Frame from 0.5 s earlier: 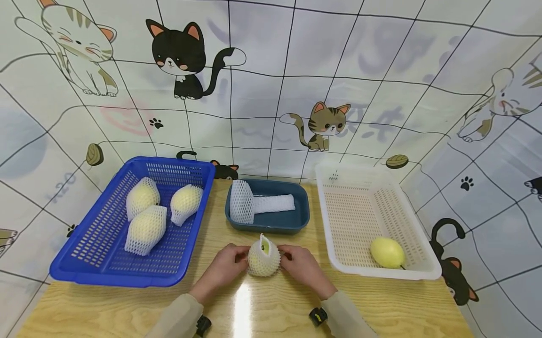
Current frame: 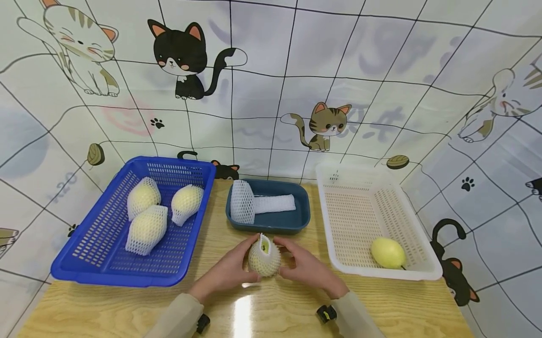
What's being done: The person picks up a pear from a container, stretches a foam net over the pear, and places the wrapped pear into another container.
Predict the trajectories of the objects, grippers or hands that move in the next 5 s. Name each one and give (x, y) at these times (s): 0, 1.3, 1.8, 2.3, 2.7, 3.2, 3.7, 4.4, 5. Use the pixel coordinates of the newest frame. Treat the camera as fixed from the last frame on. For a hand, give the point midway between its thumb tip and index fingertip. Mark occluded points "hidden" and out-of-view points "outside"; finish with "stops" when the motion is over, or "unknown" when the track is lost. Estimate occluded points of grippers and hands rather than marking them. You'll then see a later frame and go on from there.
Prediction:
pear wrapped in white foam net: (264, 258) (266, 247) (259, 240) (260, 239) (261, 239) (262, 240) (261, 241) (267, 243) (275, 237)
left hand: (263, 255) (266, 244) (262, 236) (263, 234) (265, 238) (266, 241) (265, 242) (270, 242) (266, 249)
right hand: (278, 253) (275, 247) (272, 250) (267, 261) (268, 265) (268, 268) (276, 238) (272, 236) (282, 227)

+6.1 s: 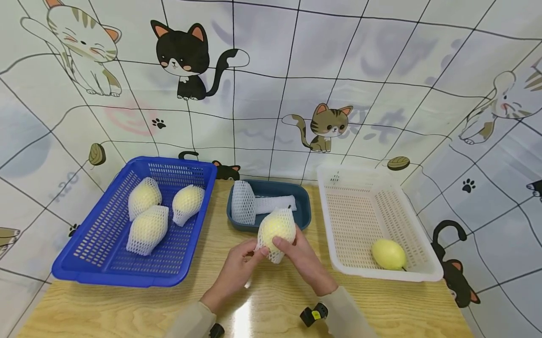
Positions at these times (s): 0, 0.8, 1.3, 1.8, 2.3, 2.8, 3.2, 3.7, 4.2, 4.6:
pear wrapped in white foam net: (277, 233) (266, 243) (262, 242) (258, 240) (257, 237) (259, 238) (259, 240) (261, 239) (259, 244) (254, 239)
left hand: (272, 251) (266, 231) (266, 232) (258, 226) (258, 226) (261, 227) (261, 229) (259, 224) (260, 228) (252, 224)
right hand: (280, 228) (268, 242) (267, 245) (265, 250) (265, 250) (267, 253) (267, 243) (266, 241) (266, 243) (263, 245)

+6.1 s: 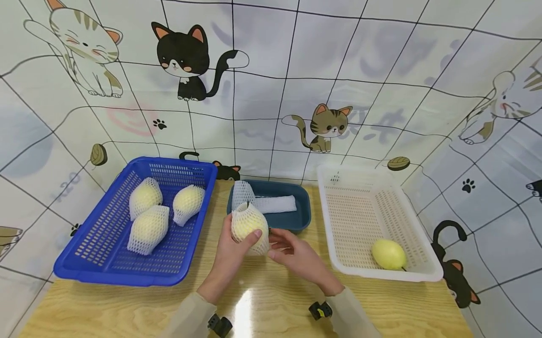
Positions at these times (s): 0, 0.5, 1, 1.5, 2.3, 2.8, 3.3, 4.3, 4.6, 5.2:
pear wrapped in white foam net: (250, 227) (234, 217) (210, 212) (182, 217) (173, 242) stops
left hand: (253, 220) (237, 211) (215, 205) (187, 212) (182, 237) (180, 230) (200, 213) (239, 226) (240, 232) (239, 235)
right hand: (272, 241) (283, 232) (284, 232) (281, 233) (277, 240) (276, 241) (278, 241) (308, 238) (338, 232) (384, 222)

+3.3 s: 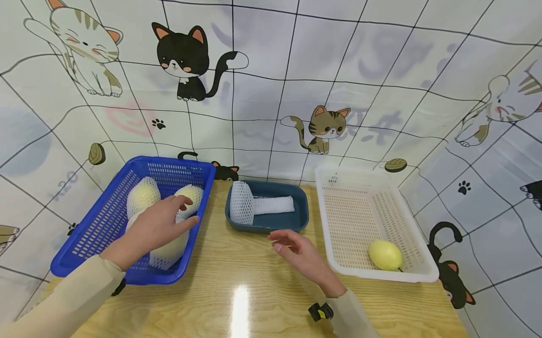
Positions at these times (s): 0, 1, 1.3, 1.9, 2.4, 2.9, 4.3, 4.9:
bare yellow pear: (385, 254) (385, 254) (385, 254) (385, 254) (385, 254) (383, 252) (382, 234) (363, 230)
left hand: (198, 213) (237, 226) (239, 232) (237, 235) stops
right hand: (276, 241) (306, 238) (335, 233) (381, 223) (381, 227) (377, 240) (378, 230) (361, 223)

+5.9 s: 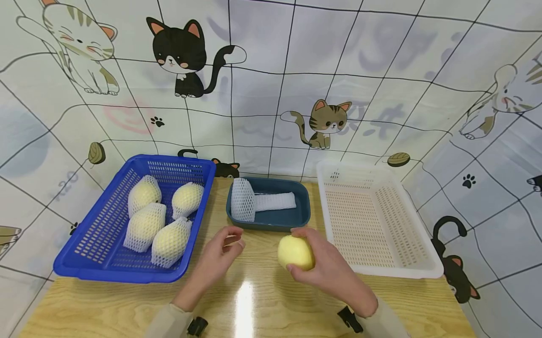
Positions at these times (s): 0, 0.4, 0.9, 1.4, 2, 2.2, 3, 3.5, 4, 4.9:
bare yellow pear: (296, 253) (279, 258) (269, 258) (269, 260) (261, 259) stops
left hand: (247, 237) (253, 244) (262, 253) (264, 256) (264, 260) (262, 259) (251, 216) (261, 190) (258, 185) (255, 192)
right hand: (294, 251) (276, 259) (267, 258) (273, 259) (269, 260) (268, 259) (286, 238) (290, 233) stops

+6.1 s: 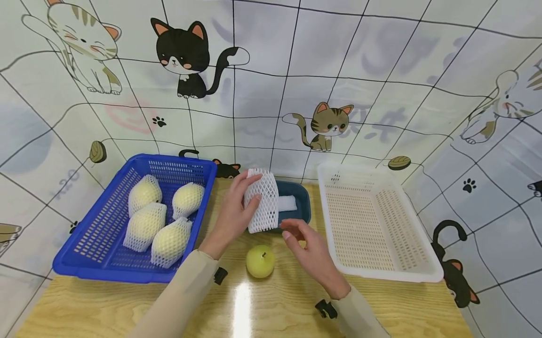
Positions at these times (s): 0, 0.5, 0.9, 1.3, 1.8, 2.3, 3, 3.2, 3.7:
white foam net sleeve: (262, 201) (259, 211) (260, 215) (266, 216) (270, 221) (280, 229) (279, 236) (272, 235) (268, 244)
left hand: (264, 186) (251, 190) (253, 197) (261, 206) (263, 221) (264, 219) (265, 228) (257, 223) (255, 230)
right hand: (286, 228) (279, 229) (280, 223) (286, 219) (292, 215) (288, 213) (281, 218) (279, 221) (279, 230)

